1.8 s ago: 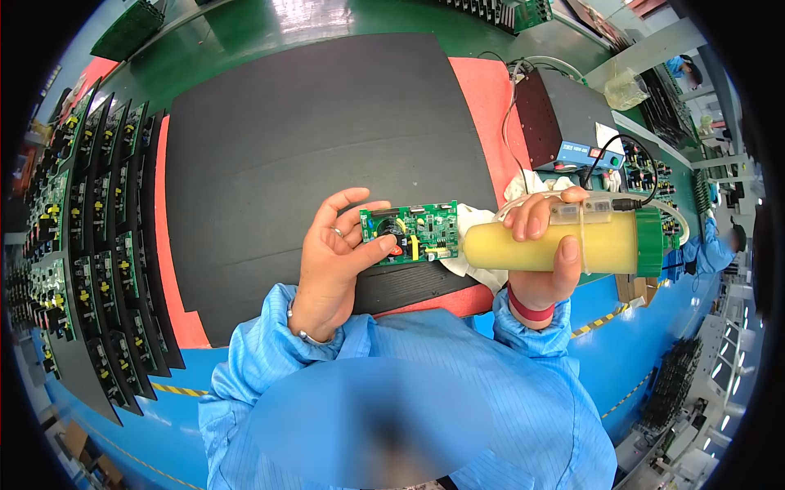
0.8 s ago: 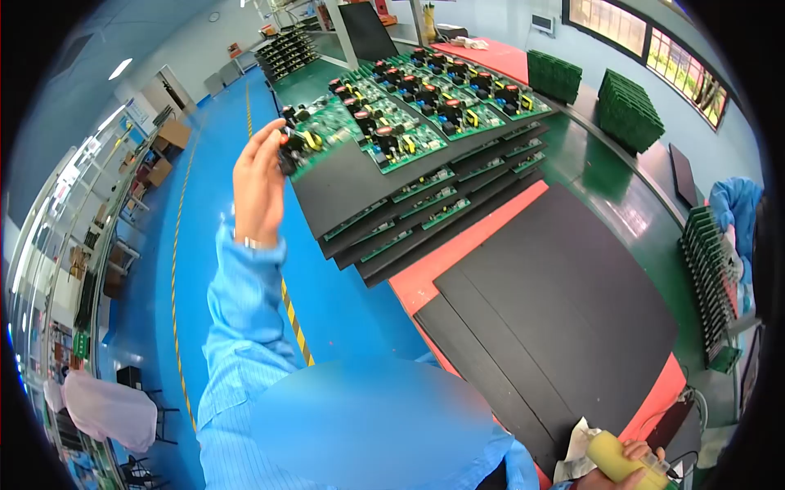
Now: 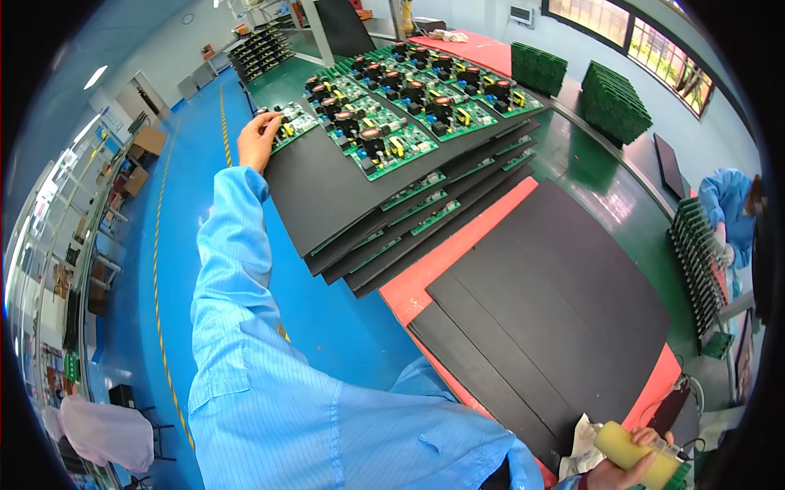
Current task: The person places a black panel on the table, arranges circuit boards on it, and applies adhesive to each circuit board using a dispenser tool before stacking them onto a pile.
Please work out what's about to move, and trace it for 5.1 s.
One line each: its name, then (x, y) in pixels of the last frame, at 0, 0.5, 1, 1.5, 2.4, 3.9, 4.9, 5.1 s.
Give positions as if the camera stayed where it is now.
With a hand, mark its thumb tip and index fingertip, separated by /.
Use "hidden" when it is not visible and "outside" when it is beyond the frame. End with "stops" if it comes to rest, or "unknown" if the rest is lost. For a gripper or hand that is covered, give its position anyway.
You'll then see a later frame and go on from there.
small green circuit board: (288, 125) (282, 121) (554, 263) hidden hidden hidden hidden hidden
yellow adhesive dispenser with green cap: (638, 457) (647, 473) (646, 489) (645, 480) outside hidden hidden hidden
white cloth rag: (580, 451) (580, 451) (580, 451) (605, 438) (616, 461) (611, 461) (614, 465) (613, 470)
left hand: (278, 119)/(277, 116) (269, 113)/(270, 105) (603, 398)/(609, 393) (597, 441)/(606, 435) (622, 463)/(631, 458) (597, 476)/(606, 476) stops
right hand: (654, 452)/(659, 436) (659, 471)/(679, 447) (653, 488)/(675, 464) (648, 467)/(670, 453) unknown

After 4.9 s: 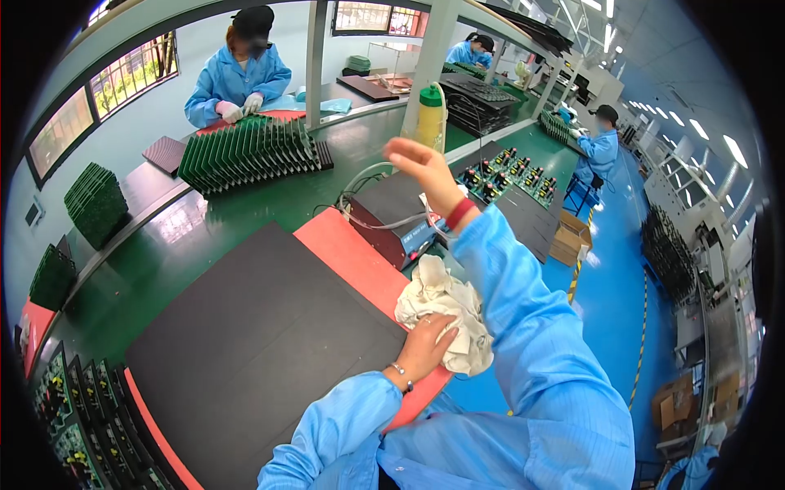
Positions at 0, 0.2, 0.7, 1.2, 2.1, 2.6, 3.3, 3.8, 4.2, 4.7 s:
white cloth rag: (444, 312) (446, 314) (440, 320) (423, 304) stops
black panel: (515, 200) (515, 200) (511, 198) (519, 197) (523, 197) (522, 201) (529, 219) (528, 226) (524, 237) (521, 240)
small green circuit board: hidden hidden (492, 193) (492, 193) (505, 198) (511, 202) (518, 221) (515, 224) (503, 228) (498, 230)
small green circuit board: hidden hidden (501, 182) (501, 182) (510, 186) (516, 189) (524, 207) (522, 211) (515, 215) (515, 218)
small green circuit board: hidden hidden (478, 179) (478, 179) (489, 185) (494, 190) (501, 207) (498, 207) (486, 210) (481, 212)
small green circuit board: hidden hidden (495, 169) (495, 169) (501, 174) (504, 177) (511, 193) (512, 195) (504, 198) (500, 200)
long green double circuit board: hidden hidden hidden hidden hidden hidden (532, 188) (537, 195) (536, 205) (541, 204)
long green double circuit board: hidden hidden hidden hidden hidden hidden (546, 199) (549, 208) (549, 217) (554, 218)
long green double circuit board: hidden hidden hidden hidden hidden hidden (560, 211) (563, 220) (563, 230) (568, 233)
left hand: (455, 332)/(455, 318) (452, 330)/(451, 318) (447, 322)/(450, 313) (507, 288)/(513, 266) (504, 271)/(504, 250) (481, 228)/(464, 208) (483, 214)/(461, 201) (545, 268)/(529, 275) (527, 261)/(520, 254) (528, 266)/(517, 255)
right hand: (396, 157)/(397, 142) (475, 156)/(461, 149) (535, 233)/(545, 240) (526, 246)/(546, 234) (566, 237)/(564, 238) (574, 242)/(573, 243) (582, 265)/(578, 263) (577, 275)/(573, 271) (590, 258)/(577, 254) (587, 245)/(574, 240)

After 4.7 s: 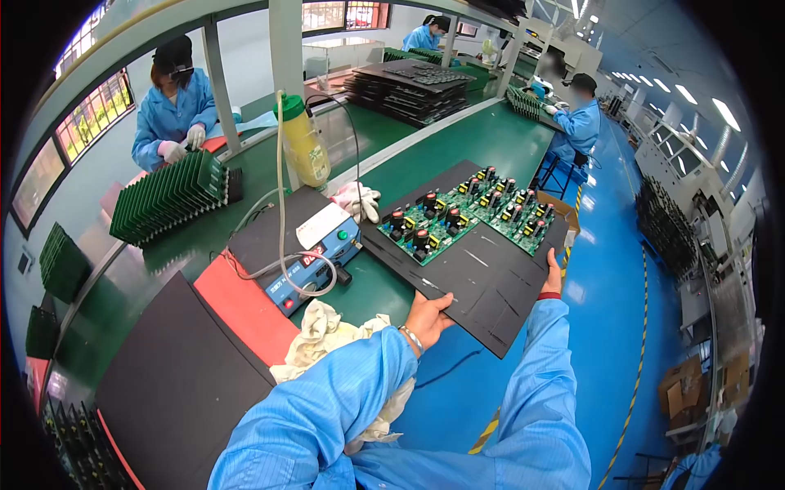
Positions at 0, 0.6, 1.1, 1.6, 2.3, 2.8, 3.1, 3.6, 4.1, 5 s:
white cloth rag: (331, 345) (331, 345) (331, 345) (331, 345) (331, 345) (331, 345) (389, 336) (386, 317) hidden hidden
black panel: (469, 249) (506, 255) (503, 272) (364, 349) (217, 426) (211, 407) stops
small green circuit board: (423, 246) (453, 246) (403, 305) outside outside (131, 449) (128, 448) (128, 448) (136, 444) (134, 467)
small green circuit board: (455, 224) (496, 225) (494, 234) (307, 322) (156, 444) (153, 411) (147, 414) (147, 414) (149, 417) (143, 432)
small green circuit board: (399, 228) (424, 223) (342, 266) (150, 443) (123, 472) (116, 420) stops
small green circuit board: (428, 206) (466, 206) (434, 216) (217, 337) (135, 435) (135, 390) (131, 389) (131, 389) (125, 398) (132, 385)
small green circuit board: (471, 189) (517, 188) (520, 170) (368, 155) (170, 361) (169, 342) stops
small green circuit board: (488, 179) (538, 179) (555, 157) (440, 129) (186, 343) (185, 333) (179, 336) (179, 336) hidden hidden
long green double circuit board: (497, 198) (547, 202) (563, 186) (457, 159) (211, 349) (204, 344) (208, 350) stops
long green double circuit board: (515, 213) (567, 222) (593, 216) (511, 192) (246, 359) (231, 362) (238, 368) stops
long green double circuit board: (535, 229) (586, 243) (623, 253) (568, 254) (276, 391) (257, 401) (253, 416) stops
left hand: (452, 296)/(441, 279) (474, 313)/(466, 289) (418, 442)/(421, 385) outside outside outside outside/(127, 486) (123, 449)/(104, 442) (127, 448)/(118, 444) (134, 444)/(128, 439)
right hand: (552, 248)/(535, 243) (595, 273)/(577, 266) (626, 338)/(606, 319) (584, 422)/(575, 413) outside/(273, 479) outside (345, 425)/(338, 424) (333, 422)/(315, 413) (111, 418)/(102, 410) (119, 399)/(110, 397)

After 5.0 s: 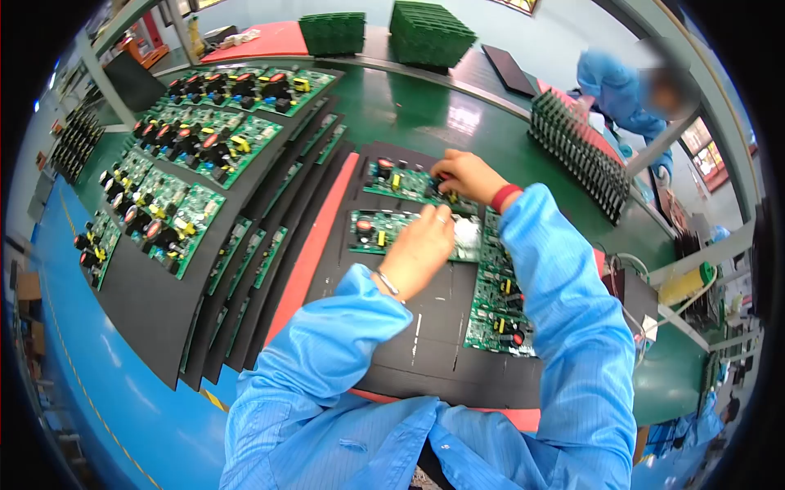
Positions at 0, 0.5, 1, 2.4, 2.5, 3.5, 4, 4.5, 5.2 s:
small green circuit board: (508, 219) (508, 219) (508, 219) (508, 219) (508, 219) (512, 210) (527, 207) stops
small green circuit board: hidden (557, 243) (567, 248) (587, 242) (587, 242) (573, 231) (567, 228) (562, 223) (562, 223)
long green double circuit board: (498, 255) (498, 255) (498, 255) (566, 263) (565, 265) (555, 261) (552, 265) (546, 260) (539, 251)
long green double circuit board: (500, 293) (500, 293) (500, 293) (500, 293) (500, 293) (500, 293) (500, 293) (500, 293) (523, 299)
long green double circuit board: (503, 334) (503, 334) (511, 333) (534, 332) (534, 332) (534, 332) (534, 332) (534, 332) (515, 337)
left hand: (439, 238)/(440, 229) (520, 353)/(533, 329) (519, 344)/(530, 333) (564, 286)/(575, 273) (559, 323)/(579, 302) (572, 264)/(577, 259) (567, 308)/(576, 295) (562, 305)/(572, 297) (549, 356)/(566, 341)
right hand: (442, 189)/(435, 175) (576, 252)/(573, 238) (574, 253)/(577, 246) (584, 316)/(584, 314) (595, 295)/(595, 294) (564, 228)/(563, 215) (569, 252)/(570, 241) (568, 267)/(567, 253) (563, 313)/(565, 297)

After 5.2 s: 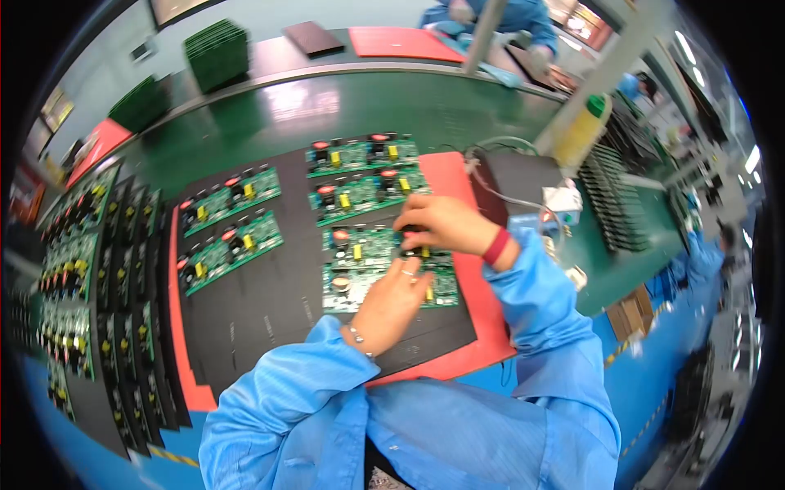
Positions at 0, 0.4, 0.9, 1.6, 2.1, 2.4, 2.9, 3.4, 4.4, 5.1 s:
small green circuit board: (204, 267) (204, 267) (204, 267) (193, 273) (203, 295) (186, 332) (204, 302) stops
small green circuit board: (254, 238) (254, 238) (254, 238) (237, 248) (253, 268) (248, 307) (271, 251) stops
small green circuit board: (204, 209) (204, 209) (204, 209) (204, 209) (204, 209) (204, 209) (204, 209) (194, 212) (187, 337) (200, 244)
small green circuit board: (253, 187) (253, 187) (253, 187) (253, 187) (253, 187) (253, 187) (253, 187) (238, 194) (252, 321) (266, 198)
long green double circuit board: (386, 245) (384, 234) (377, 232) hidden hidden hidden (385, 236) stops
left hand: (418, 296)/(428, 271) (422, 308)/(431, 288) (357, 308)/(349, 279) (187, 277)/(176, 265) (210, 313)/(192, 284) (190, 360)/(173, 320) (193, 290)/(183, 279) (176, 244)/(141, 233) (164, 375)/(172, 319) (176, 225)/(177, 226)
right hand: (406, 243)/(401, 225) (410, 231)/(403, 218) (397, 265)/(388, 244) (227, 259)/(220, 246) (252, 295)/(239, 262) (255, 333)/(232, 305) (239, 275)/(248, 244) (220, 201)/(216, 193) (253, 362)/(229, 314) (232, 203)/(238, 181)

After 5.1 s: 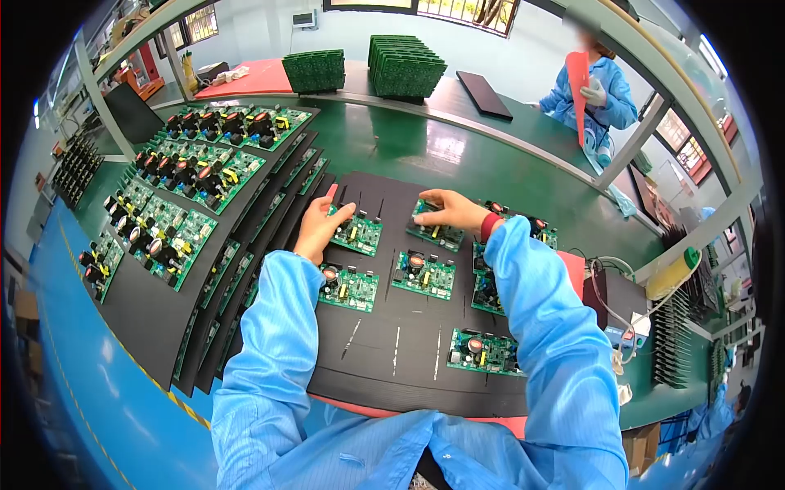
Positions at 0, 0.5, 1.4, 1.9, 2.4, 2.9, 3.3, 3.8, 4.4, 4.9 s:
small green circuit board: (497, 213) (497, 213) (501, 221) (512, 201) (505, 279) (470, 391) (477, 400) (520, 208) (524, 217) (524, 217)
small green circuit board: (540, 233) (540, 233) (538, 235) (546, 220) (558, 277) (532, 398) (539, 419) (547, 227) stops
long green double circuit board: (516, 263) (516, 263) (516, 263) (516, 263) (516, 263) (516, 263) (516, 263) (516, 263) (515, 264) (538, 281)
left hand: (348, 204)/(338, 204) (413, 274)/(411, 248) (516, 285)/(518, 265) (525, 266)/(520, 210) (514, 309)/(509, 234) (482, 422)/(487, 354) (470, 422)/(469, 352) (508, 192)/(491, 175) (511, 208)/(502, 188) (537, 283)/(537, 242)
right hand: (418, 217)/(420, 199) (514, 246)/(512, 237) (534, 233)/(534, 222) (548, 222)/(551, 210) (552, 301)/(560, 279) (520, 429)/(512, 388) (536, 449)/(517, 414) (537, 222)/(538, 201) (542, 269)/(538, 249) (562, 314)/(581, 261)

